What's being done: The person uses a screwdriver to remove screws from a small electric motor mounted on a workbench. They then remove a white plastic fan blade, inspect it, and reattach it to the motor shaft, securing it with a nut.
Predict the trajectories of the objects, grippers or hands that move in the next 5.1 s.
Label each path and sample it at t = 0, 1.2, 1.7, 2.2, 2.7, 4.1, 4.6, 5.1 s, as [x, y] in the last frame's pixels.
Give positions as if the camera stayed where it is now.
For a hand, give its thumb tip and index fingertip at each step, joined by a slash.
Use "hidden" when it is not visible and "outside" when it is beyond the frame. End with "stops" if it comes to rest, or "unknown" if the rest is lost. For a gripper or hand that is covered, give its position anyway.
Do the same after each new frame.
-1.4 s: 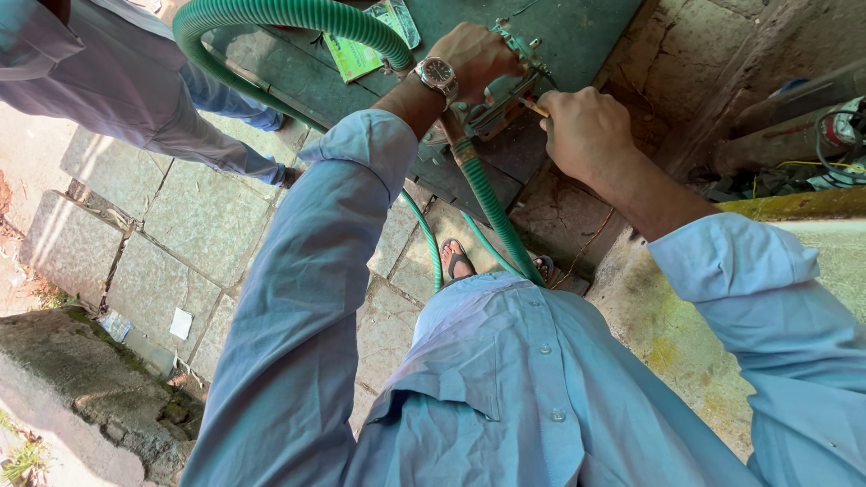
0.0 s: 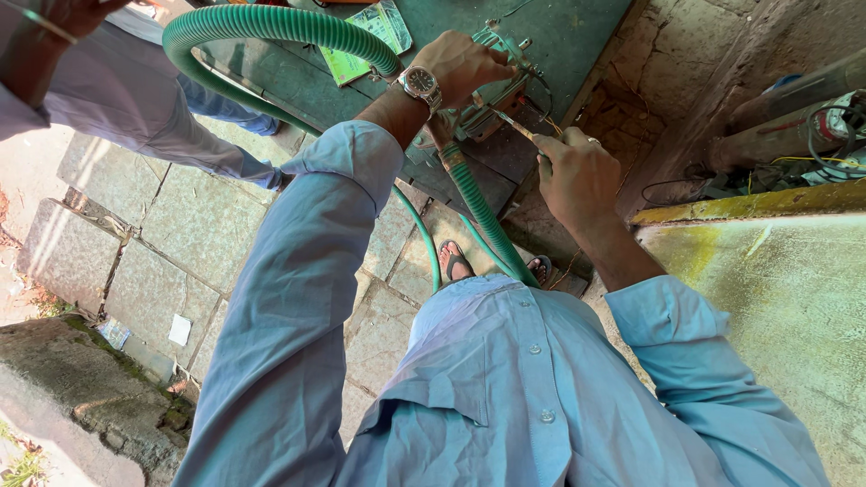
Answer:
green-handled screwdriver: [525, 133] [517, 128] [513, 119] [512, 114] [509, 114] [507, 107] stops
right hand: [540, 161]/[537, 141] [529, 151]/[533, 132] [523, 141]/[527, 124] [521, 132]/[532, 126] [520, 127]/[529, 114] stops

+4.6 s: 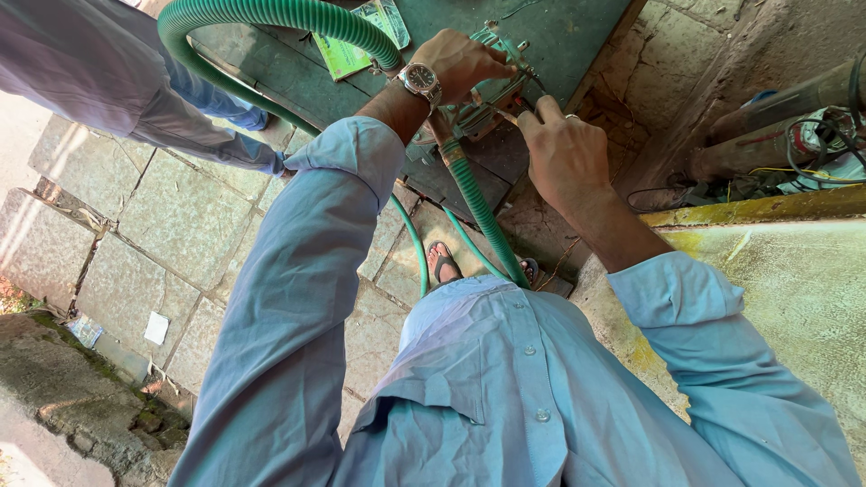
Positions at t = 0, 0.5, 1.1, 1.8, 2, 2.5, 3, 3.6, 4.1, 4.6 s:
green-handled screwdriver: [511, 119] [514, 119] [505, 119] [494, 121] [498, 121] [503, 126] [504, 122] [510, 127] [525, 120] [530, 117]
left hand: [469, 99]/[516, 72] [469, 99]/[520, 72] [480, 96]/[523, 74] [473, 96]/[515, 77] [470, 104]/[515, 79] [472, 106]/[522, 75] [466, 103]/[516, 71] [467, 103]/[520, 75] [478, 92]/[536, 63] [485, 100]/[526, 65]
right hand: [534, 140]/[534, 129] [530, 136]/[535, 132] [520, 131]/[527, 127] [521, 146]/[516, 126] [525, 144]/[521, 128] [521, 148]/[525, 140] [521, 144]/[522, 131] [536, 159]/[531, 131] [552, 157]/[544, 126] [531, 131]/[539, 125]

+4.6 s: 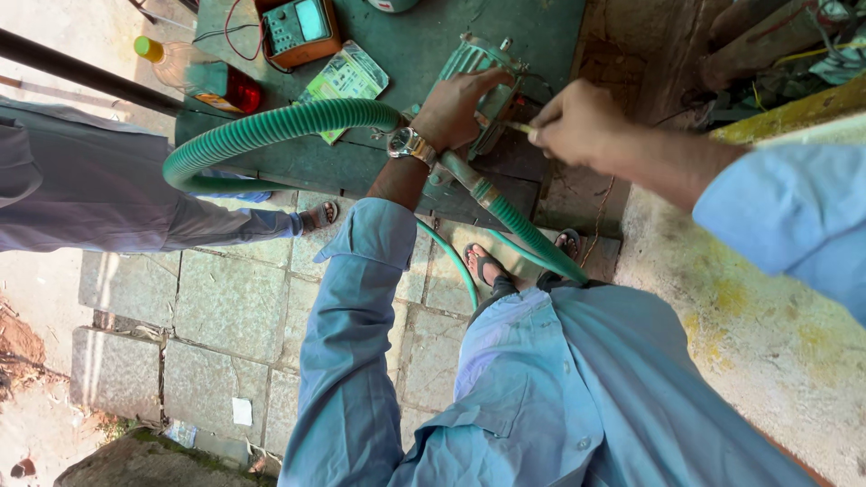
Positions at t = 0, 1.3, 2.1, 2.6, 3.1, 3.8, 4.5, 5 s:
green-handled screwdriver: [524, 129] [535, 120] [533, 122] [525, 119] [518, 125] [527, 133] [514, 156] [505, 158]
left hand: [472, 122]/[505, 81] [462, 132]/[496, 87] [469, 135]/[500, 86] [467, 133]/[498, 84] [462, 132]/[497, 89] [470, 137]/[505, 95] [465, 153]/[498, 114] [460, 156]/[495, 111]
right hand: [529, 141]/[533, 133] [563, 137]/[546, 124] [560, 132]/[557, 128] [549, 132]/[556, 131] [535, 137]/[540, 129] [539, 139]/[550, 120] [529, 167]/[531, 156] [534, 171]/[518, 155]

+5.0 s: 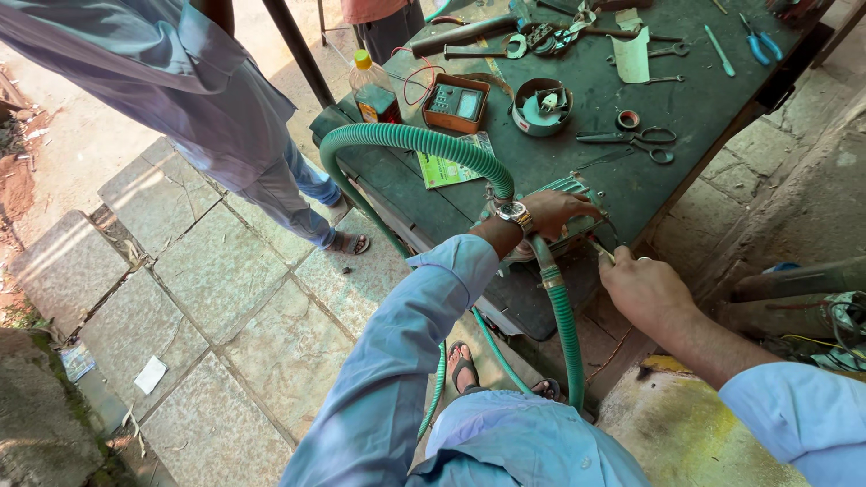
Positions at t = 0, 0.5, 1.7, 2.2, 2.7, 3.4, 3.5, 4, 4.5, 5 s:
green-handled screwdriver: [604, 253] [607, 255] [606, 299] [608, 303] [603, 307] [607, 226] [562, 245] [603, 214] [607, 162] [588, 147]
left hand: [553, 232]/[602, 216] [562, 231]/[606, 222] [548, 211]/[601, 192] [546, 216]/[599, 190] [548, 222]/[596, 194] [565, 194]/[581, 132] [553, 207]/[555, 152] [479, 276]/[444, 232] [505, 302]/[470, 245] [504, 300]/[494, 287]
right hand: [623, 276]/[614, 256] [618, 274]/[615, 267] [614, 314]/[618, 299] [617, 320]/[620, 306] [612, 324]/[618, 303] [597, 255]/[604, 234] [585, 257]/[591, 234] [602, 220]/[607, 219] [608, 182]/[616, 168] [601, 134]/[601, 122]

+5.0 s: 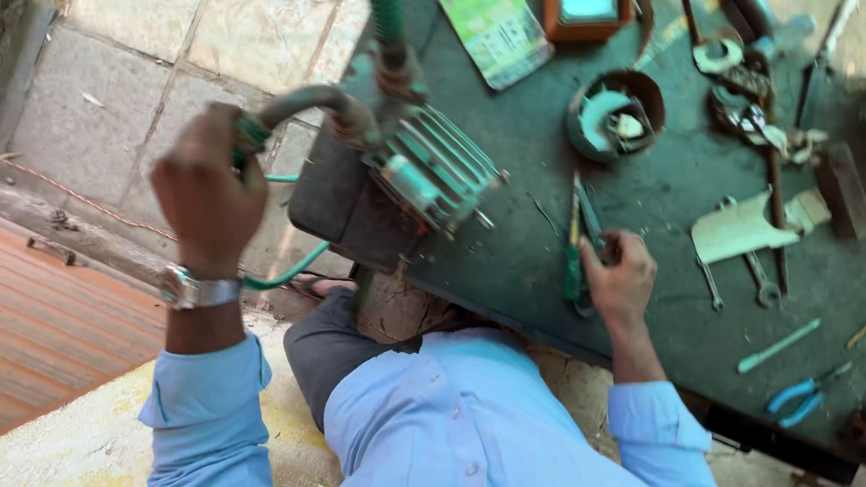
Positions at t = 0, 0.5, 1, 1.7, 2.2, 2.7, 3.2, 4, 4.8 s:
small black terminal box cover: [626, 130] [644, 125] [572, 214] [548, 218] [556, 227] [550, 223] [551, 220] [542, 221] [550, 222]
white electrical plug: [628, 127] [650, 126] [573, 214] [551, 219] [598, 192] stops
small metal screws: hidden hidden hidden hidden [546, 226] [546, 226] [546, 226] [543, 218] [575, 182]
left hand: [240, 146]/[243, 122] [253, 148]/[250, 134] [271, 121]/[273, 98] [263, 138]/[269, 126] [262, 150]/[263, 135] [264, 140]/[265, 131] [261, 136]/[263, 128] [257, 140]/[255, 123] [266, 135]/[259, 126]
right hand: [584, 244]/[603, 241] [623, 137]/[664, 92] [552, 229]/[582, 193] [551, 235]/[556, 211] [593, 211]/[601, 181] [551, 231]/[557, 222] [563, 235]/[559, 223] [545, 221]/[543, 210] [573, 189]/[578, 183]

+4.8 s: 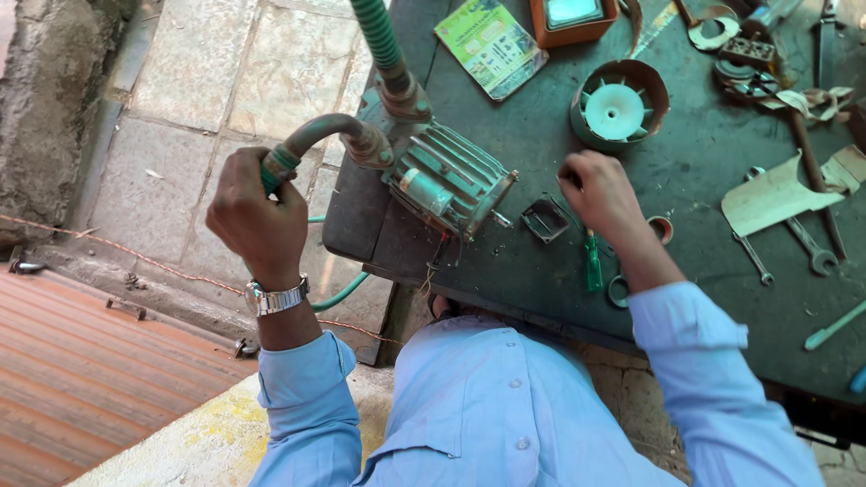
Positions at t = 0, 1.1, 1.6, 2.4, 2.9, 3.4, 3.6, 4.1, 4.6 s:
white plastic fan blade: [613, 111] [713, 45] [780, 148] [743, 343] [848, 417] [773, 339] [777, 349] [706, 301] [551, 275]
left hand: [275, 168]/[268, 160] [263, 170]/[264, 157] [257, 171]/[258, 163] [519, 260]/[531, 243] [646, 319]/[655, 315] [772, 353]/[783, 328] [781, 383]/[800, 344] [735, 351]/[726, 239] [530, 297]/[529, 202]
right hand: [561, 184]/[565, 178] [727, 78]/[749, 54] [760, 195]/[761, 193] [776, 393]/[819, 414] outside [760, 381]/[806, 396] [777, 373]/[810, 385] [784, 331]/[784, 323] [741, 308]/[740, 299]

